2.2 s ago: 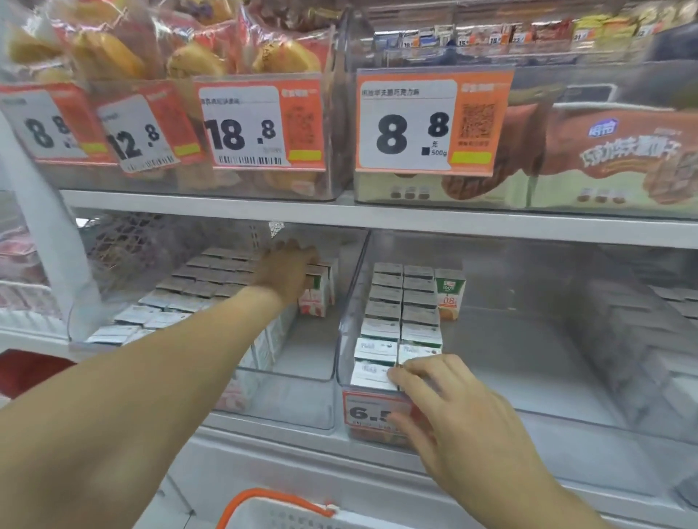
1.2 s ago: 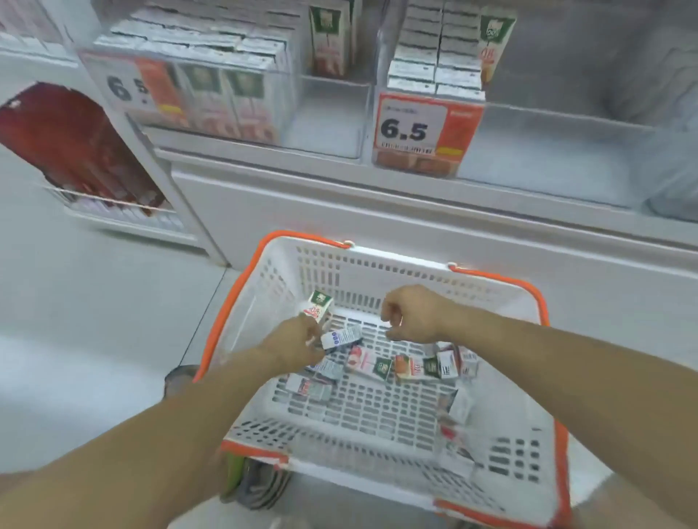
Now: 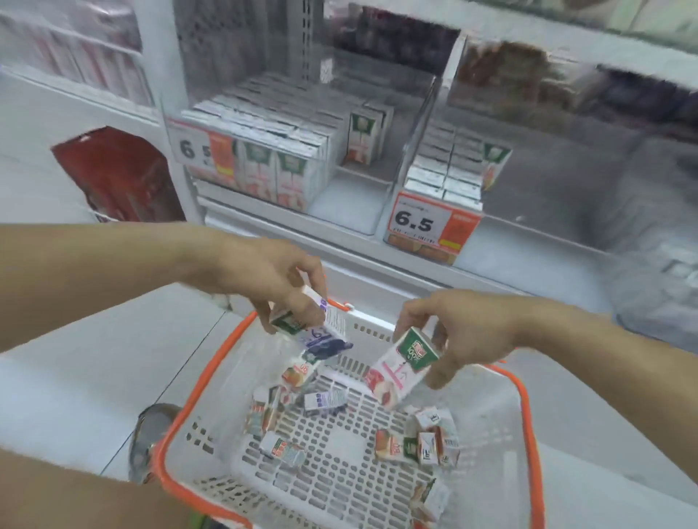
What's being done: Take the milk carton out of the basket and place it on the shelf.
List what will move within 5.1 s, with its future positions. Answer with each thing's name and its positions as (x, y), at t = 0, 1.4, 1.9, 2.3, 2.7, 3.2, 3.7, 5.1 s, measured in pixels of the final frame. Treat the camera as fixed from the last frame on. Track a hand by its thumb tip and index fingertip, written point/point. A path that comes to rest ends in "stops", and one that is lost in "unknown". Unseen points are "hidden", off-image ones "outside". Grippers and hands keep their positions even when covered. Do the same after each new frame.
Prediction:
purple grape drink carton: (316, 327) (258, 162) (234, 174) (268, 117) (532, 171) outside outside hidden
pink peach drink carton: (400, 366) (358, 104) (354, 133) (359, 138) stops
left hand: (322, 323)/(318, 307) (298, 159)/(288, 140) (292, 187)/(278, 152) (341, 172)/(318, 93) (485, 247)/(497, 171) outside outside (372, 432)/(372, 420)
right hand: (426, 391)/(398, 346) (368, 95)/(371, 54) (368, 123)/(360, 119) (308, 148)/(331, 157) (539, 205)/(528, 197) outside outside (439, 452)/(439, 436)

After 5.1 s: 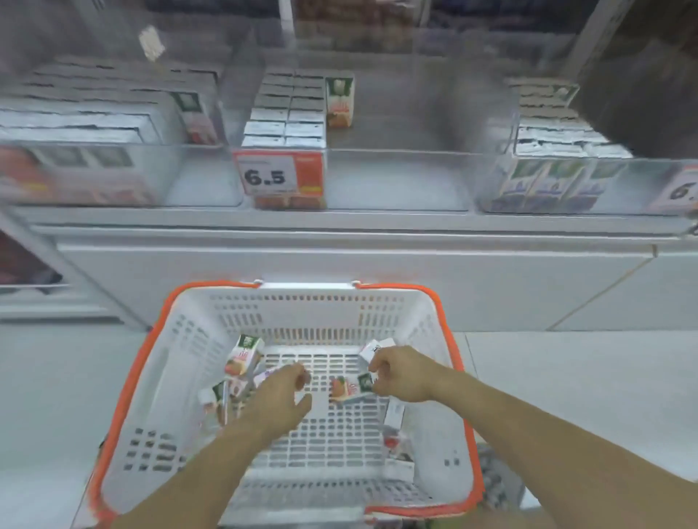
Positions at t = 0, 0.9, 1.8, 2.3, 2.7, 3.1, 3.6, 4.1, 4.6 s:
orange fruit drink carton: (351, 387) (356, 393) (329, 302) (281, 155) (228, 144) (243, 173) (253, 188) (276, 187) (286, 222)
orange fruit drink carton: hidden (373, 365) (376, 260) (366, 98) (299, 162) (327, 180) (344, 157) (321, 196) (310, 235)
left hand: (313, 393)/(312, 382) (342, 411)/(341, 370) (371, 304)/(376, 304) (311, 101)/(348, 147) (294, 143)/(303, 148) (263, 168)/(280, 180) (297, 175)/(304, 195) (322, 165)/(324, 184) (328, 253)/(327, 214)
right hand: (376, 383)/(375, 370) (371, 371)/(380, 347) (391, 257)/(385, 225) (387, 142)/(395, 70) (304, 159)/(313, 143) (328, 189)/(312, 191) (344, 144)/(316, 159) (317, 201)/(318, 199) (319, 210)/(301, 178)

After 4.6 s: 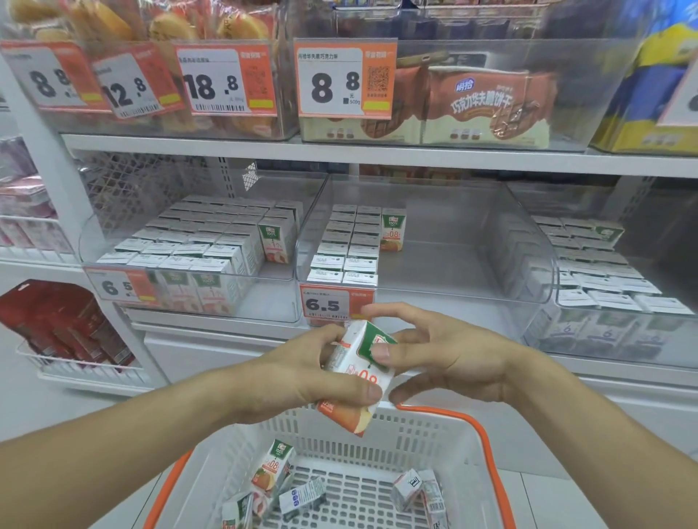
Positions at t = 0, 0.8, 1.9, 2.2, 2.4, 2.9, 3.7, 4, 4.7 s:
orange fruit drink carton: (340, 362) (396, 240) (394, 230) (383, 229) (383, 229) hidden hidden hidden hidden
orange fruit drink carton: (360, 376) (405, 271) (396, 248) stops
purple grape drink carton: (302, 496) (302, 496) (302, 496) (302, 496) (302, 496) (311, 492) (345, 456) (376, 453) (385, 459)
pink peach drink carton: (406, 488) (406, 488) (406, 488) (406, 488) (406, 488) (404, 490) (413, 456) (444, 424) (429, 446)
left hand: (375, 398)/(376, 350) (356, 292)/(326, 229) (324, 297)/(304, 228) (325, 296)/(302, 228) (331, 301)/(319, 257) (312, 506)/(310, 477) (348, 451)/(350, 462) (380, 422)/(396, 448) (428, 426)/(429, 444)
right hand: (370, 362)/(356, 318) (417, 277)/(419, 244) (389, 261)/(400, 219) (403, 234)/(407, 213) (398, 324)/(396, 323) (427, 513)/(399, 472) (396, 473)/(416, 448) (451, 446)/(449, 413) (423, 452)/(414, 394)

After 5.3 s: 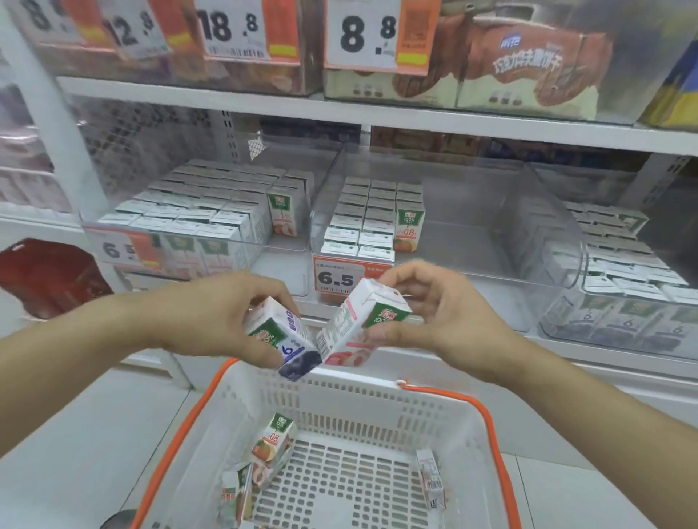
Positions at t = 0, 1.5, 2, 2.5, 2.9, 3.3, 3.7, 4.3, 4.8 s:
purple grape drink carton: (284, 338) (185, 319) (208, 291) (319, 333) (608, 222) outside (643, 229) stops
pink peach drink carton: (362, 323) (273, 217) (275, 222) stops
left hand: (286, 366)/(295, 322) (206, 330)/(202, 291) (225, 288)/(215, 260) (341, 321)/(326, 279) (498, 258)/(489, 233) (623, 312)/(582, 210) (624, 309)/(593, 200) (623, 303)/(587, 205) (391, 429)/(395, 428)
right hand: (372, 338)/(379, 296) (274, 218)/(291, 204) (230, 231)/(238, 231) (342, 340)/(355, 305) (636, 246)/(636, 222) outside (644, 244)/(653, 224) (691, 255)/(695, 251) (440, 486)/(444, 470)

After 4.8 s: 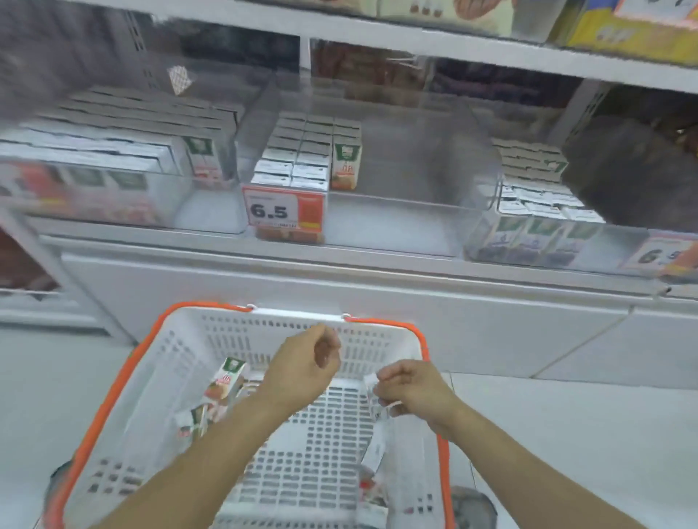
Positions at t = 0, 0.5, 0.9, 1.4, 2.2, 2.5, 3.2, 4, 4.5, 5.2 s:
orange fruit drink carton: (373, 453) (362, 461) (366, 412) (360, 391) (365, 239) (311, 210) (307, 155) (350, 168) (343, 169) (343, 169)
pink peach drink carton: (371, 504) (371, 504) (370, 506) (331, 451) (274, 268) (229, 279) (257, 233) (277, 201) (255, 206) (184, 138)
left hand: (332, 353)/(336, 351) (324, 472)/(317, 476) (373, 487)/(355, 501) (326, 459)/(326, 435) (278, 227)/(289, 240) (269, 215)/(280, 246) (280, 165)/(298, 199) (281, 177)/(278, 168) (274, 210)/(262, 173) (115, 124)/(131, 127)
right hand: (377, 396)/(381, 383) (360, 472)/(359, 452) (364, 429)/(368, 406) (354, 407)/(357, 385) (363, 248)/(365, 205) (338, 233)/(335, 183) (338, 157)/(339, 158) (357, 170)/(359, 150) (373, 163)/(363, 146) (179, 117)/(185, 99)

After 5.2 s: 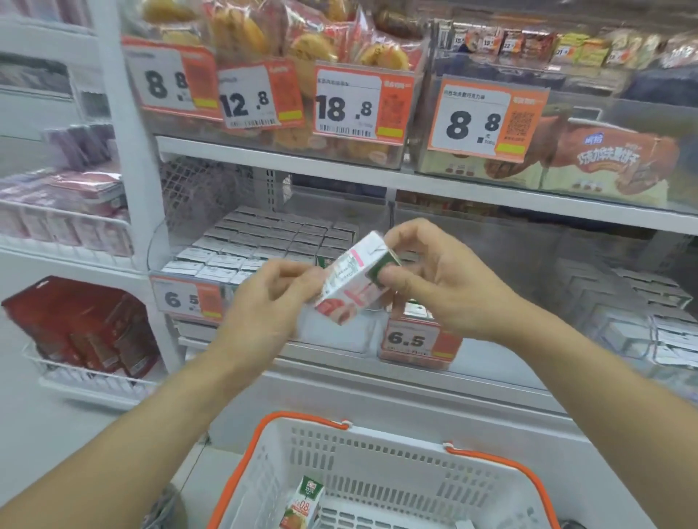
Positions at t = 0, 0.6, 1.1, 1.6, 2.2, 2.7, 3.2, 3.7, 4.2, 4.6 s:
pink peach drink carton: (356, 277) (326, 282) (320, 285) stops
orange fruit drink carton: (302, 503) (302, 503) (302, 503) (302, 503) (322, 524) (367, 493) (444, 375) (473, 356) (454, 391) (459, 442)
orange fruit drink carton: outside outside outside outside outside (319, 502) (381, 381) (408, 357) (425, 392) (431, 409)
left hand: (326, 276)/(321, 270) (299, 301)/(287, 289) (337, 415)/(335, 402) outside outside (333, 485)/(322, 468) (429, 367)/(417, 371) (408, 315)/(446, 329) (475, 364)/(489, 367) (503, 414)/(502, 398)
right hand: (381, 273)/(383, 257) (337, 277)/(338, 257) (362, 383)/(352, 371) (326, 528)/(320, 489) outside/(333, 509) (371, 514)/(366, 456) (469, 420)/(462, 347) (513, 387)/(494, 327) (502, 440)/(475, 348) (486, 436)/(443, 367)

